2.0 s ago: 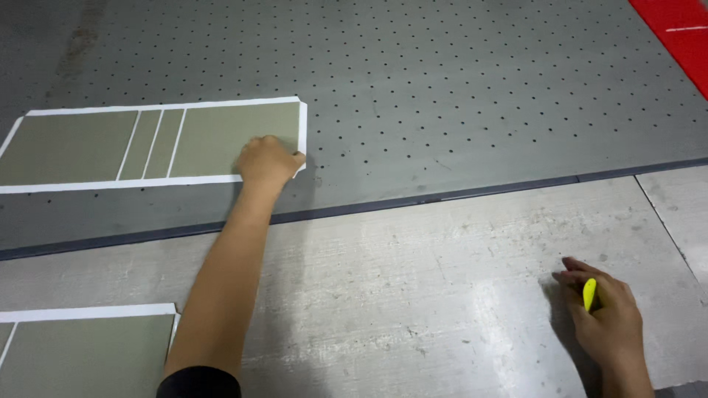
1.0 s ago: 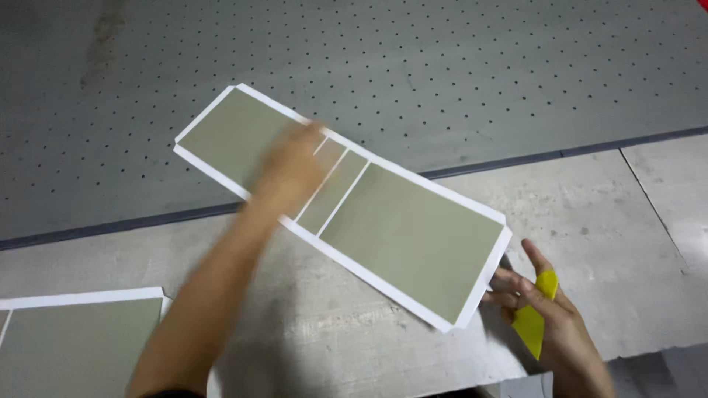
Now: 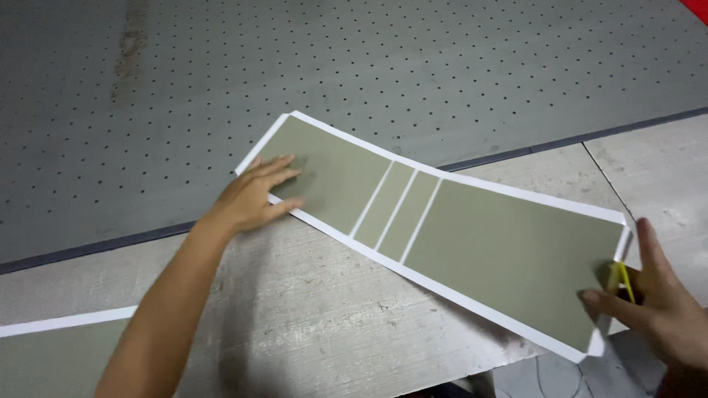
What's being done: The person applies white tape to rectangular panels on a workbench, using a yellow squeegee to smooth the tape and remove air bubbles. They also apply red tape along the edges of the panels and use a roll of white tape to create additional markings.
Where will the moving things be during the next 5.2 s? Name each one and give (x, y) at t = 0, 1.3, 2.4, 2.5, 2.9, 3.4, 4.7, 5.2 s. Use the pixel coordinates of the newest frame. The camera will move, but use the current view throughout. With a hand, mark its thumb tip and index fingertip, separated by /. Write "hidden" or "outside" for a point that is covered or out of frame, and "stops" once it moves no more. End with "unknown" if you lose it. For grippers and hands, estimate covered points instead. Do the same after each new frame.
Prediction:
grey cardboard cover panel with white and red edges: (397, 210) (354, 289) (364, 285) (365, 289) (365, 287) (366, 290) (414, 195) (392, 184)
yellow plastic squeegee: (625, 282) (587, 250) (554, 257) (499, 290) (510, 279) (488, 225) (371, 346) (446, 290)
left hand: (302, 205)/(302, 169) (498, 326)/(501, 250) (505, 239)/(543, 222) (512, 248)/(538, 242) (492, 236)/(520, 237) (477, 201)/(508, 186) unknown
right hand: (588, 299)/(641, 208) (570, 255)/(582, 197) (549, 268)/(558, 281) (511, 315)/(513, 296) (522, 304)/(510, 275) (502, 249)/(488, 221) (390, 351)/(371, 312) (465, 305)/(449, 274)

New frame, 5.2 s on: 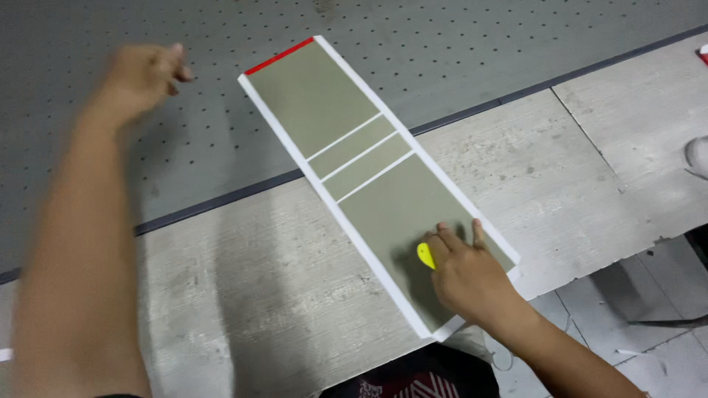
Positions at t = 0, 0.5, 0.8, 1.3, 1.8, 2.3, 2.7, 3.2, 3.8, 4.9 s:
grey cardboard cover panel with white and red edges: (360, 156) (379, 147) (402, 141) (410, 159) (423, 149) (450, 153) (472, 157) (421, 163) (337, 276) (353, 282)
yellow plastic squeegee: (426, 255) (445, 249) (480, 225) (527, 190) (525, 190) (532, 188) (532, 185) (532, 190) (521, 249) (536, 170)
left hand: (183, 53)/(195, 81) (346, 122)/(342, 106) (359, 139)/(346, 125) (359, 151)/(354, 143) (342, 159)/(349, 145) (330, 111)/(310, 102) (377, 117)/(337, 91) (283, 115)/(280, 103) (232, 316)/(171, 279) (492, 234)/(488, 226)
right hand: (445, 268)/(427, 239) (468, 259)/(451, 233) (492, 235)/(484, 218) (529, 199)/(514, 186) (534, 198)/(517, 177) (542, 196)/(527, 173) (541, 195)/(529, 173) (534, 195)/(521, 175) (510, 247)/(478, 234) (519, 174)/(531, 186)

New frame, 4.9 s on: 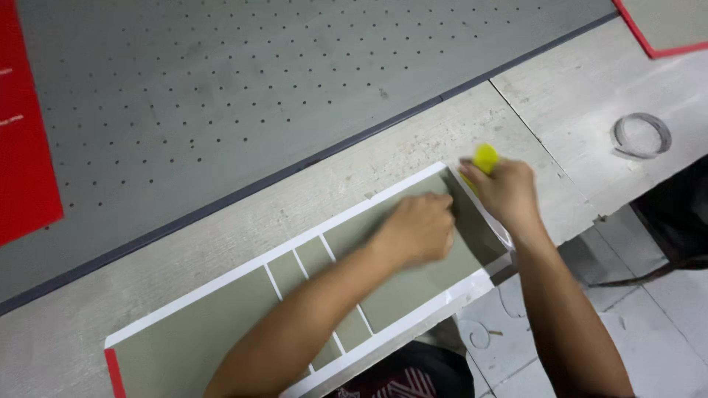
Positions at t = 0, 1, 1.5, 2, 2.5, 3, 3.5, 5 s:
grey cardboard cover panel with white and red edges: (317, 298) (321, 299) (317, 298) (321, 303) (310, 306) (295, 320) (299, 311) (246, 349)
yellow plastic squeegee: (482, 164) (445, 212) (457, 199) (394, 198) (246, 249) (112, 321) (113, 321) (370, 146)
left hand: (448, 232)/(444, 224) (409, 172)/(431, 165) (392, 167)/(418, 154) (242, 255)/(269, 241) (157, 393)/(115, 374) (157, 391)/(116, 371) (160, 390)/(117, 371) (314, 272)/(268, 238)
right hand: (467, 169)/(480, 179) (452, 221)/(443, 207) (446, 226)/(434, 213) (388, 208)/(390, 204) (240, 266)/(251, 258) (103, 338)/(106, 325) (109, 334)/(114, 307) (359, 163)/(370, 149)

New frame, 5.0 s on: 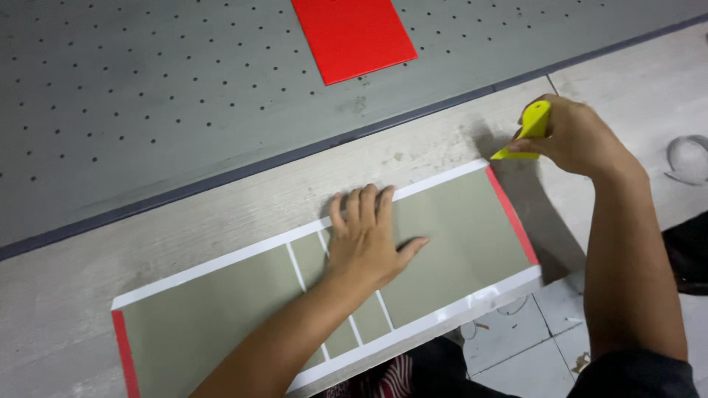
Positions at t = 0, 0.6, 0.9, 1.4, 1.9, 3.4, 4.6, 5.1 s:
grey cardboard cover panel with white and red edges: (340, 287) (383, 276) (383, 279) (378, 277) (380, 282) (407, 273) (417, 269) (414, 276)
yellow plastic squeegee: (528, 132) (585, 157) (572, 171) (560, 238) (502, 233) (479, 271) (393, 231) (400, 254)
left hand: (427, 239)/(390, 190) (474, 250)/(449, 188) (480, 254)/(453, 189) (446, 236)/(454, 207) (442, 231)/(450, 209) (411, 243)/(415, 214) (346, 232)/(349, 224) (299, 271)/(307, 226)
right hand: (507, 146)/(524, 134) (573, 175)/(592, 160) (554, 182)/(582, 185) (550, 235)/(523, 224) (503, 238)/(474, 226) (467, 275)/(449, 260) (391, 239)/(373, 235) (393, 258)/(379, 258)

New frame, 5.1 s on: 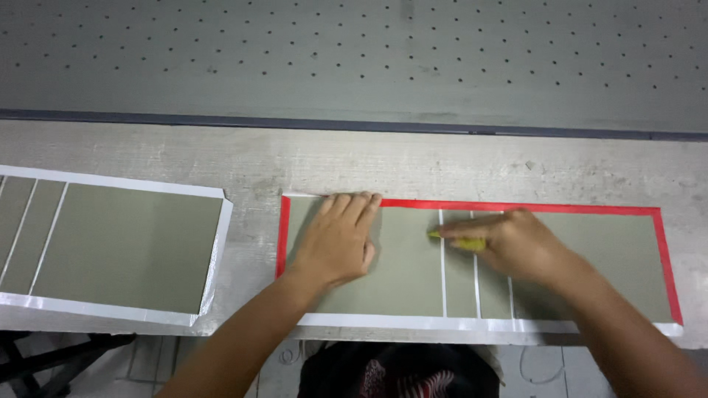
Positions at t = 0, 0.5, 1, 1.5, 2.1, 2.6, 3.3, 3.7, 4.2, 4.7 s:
grey cardboard cover panel with white and red edges: (476, 265) (475, 260) (467, 266) (476, 262) (477, 270) (477, 268) (466, 264) (498, 282) (494, 292) (495, 285)
yellow plastic squeegee: (465, 242) (400, 206) (399, 212) (319, 210) (388, 201) (516, 220) outside outside (652, 302) (680, 307)
left hand: (363, 240)/(377, 200) (354, 236)/(369, 206) (323, 238)/(338, 201) (297, 234)/(292, 216) (304, 237)/(323, 201) (487, 257)/(476, 187) (509, 265)/(497, 198) (560, 265)/(543, 199) (578, 295)/(573, 238) (573, 230)/(562, 205)
right hand: (456, 245)/(442, 242) (414, 216)/(393, 210) (391, 221)/(389, 218) (334, 216)/(321, 213) (378, 208)/(399, 212) (521, 229)/(505, 212) outside outside (653, 285)/(615, 278) (648, 284)/(610, 273)

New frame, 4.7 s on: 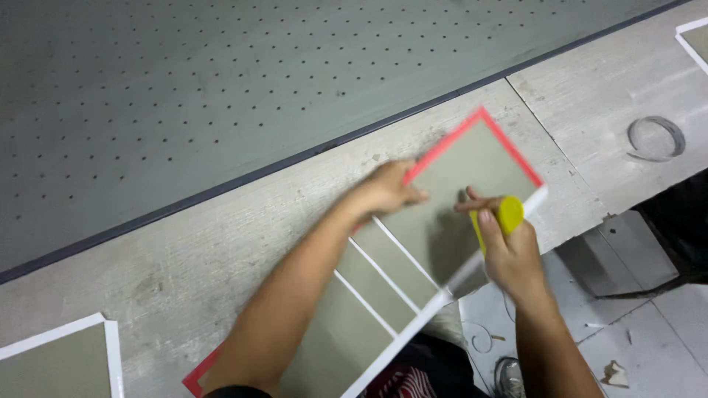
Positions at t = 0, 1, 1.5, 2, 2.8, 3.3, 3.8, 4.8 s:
grey cardboard cover panel with white and red edges: (382, 271) (310, 250) (367, 259) (362, 260) (350, 261) (371, 262) stops
yellow plastic squeegee: (498, 221) (497, 233) (481, 216) (201, 257) (174, 271) (449, 112) (512, 120) (493, 130)
left hand: (423, 193)/(412, 176) (207, 337)/(199, 320) (273, 348)/(251, 311) (263, 325)/(201, 304) (255, 327)/(193, 307) (259, 339)/(194, 309) (395, 249)/(373, 199) (419, 229)/(379, 181)
right hand: (467, 215)/(450, 218) (487, 240)/(489, 237) (463, 221)/(475, 219) (208, 279)/(205, 250) (184, 283)/(189, 262) (434, 136)/(447, 123) (507, 135)/(517, 124) (487, 145)/(507, 151)

